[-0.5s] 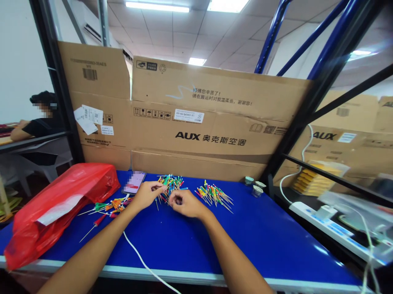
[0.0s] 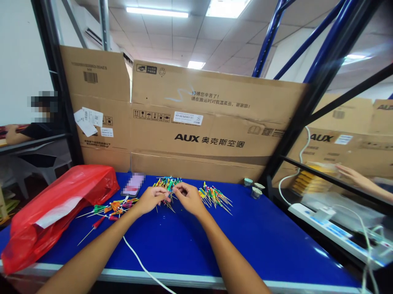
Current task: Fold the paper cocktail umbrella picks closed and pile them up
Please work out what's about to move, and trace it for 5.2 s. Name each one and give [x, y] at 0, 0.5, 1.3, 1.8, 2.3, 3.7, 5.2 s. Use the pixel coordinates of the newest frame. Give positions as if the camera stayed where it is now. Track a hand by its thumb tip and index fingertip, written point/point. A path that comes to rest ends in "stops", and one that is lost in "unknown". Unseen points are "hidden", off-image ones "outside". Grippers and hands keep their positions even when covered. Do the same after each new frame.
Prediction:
green paper cocktail umbrella: [170, 189] [171, 189] [170, 188] [169, 186] [165, 181] [172, 184] [158, 181]
left hand: [169, 193]/[170, 195] [172, 196]/[171, 199] [171, 193]/[171, 198] [169, 191]/[170, 194] [168, 187]/[169, 190] [172, 194]/[174, 196] [163, 183]/[159, 187]
right hand: [173, 190]/[172, 193] [173, 193]/[173, 197] [173, 191]/[172, 193] [175, 189]/[174, 191] [169, 189]/[166, 185] [172, 189]/[172, 188] [168, 217]/[163, 218]

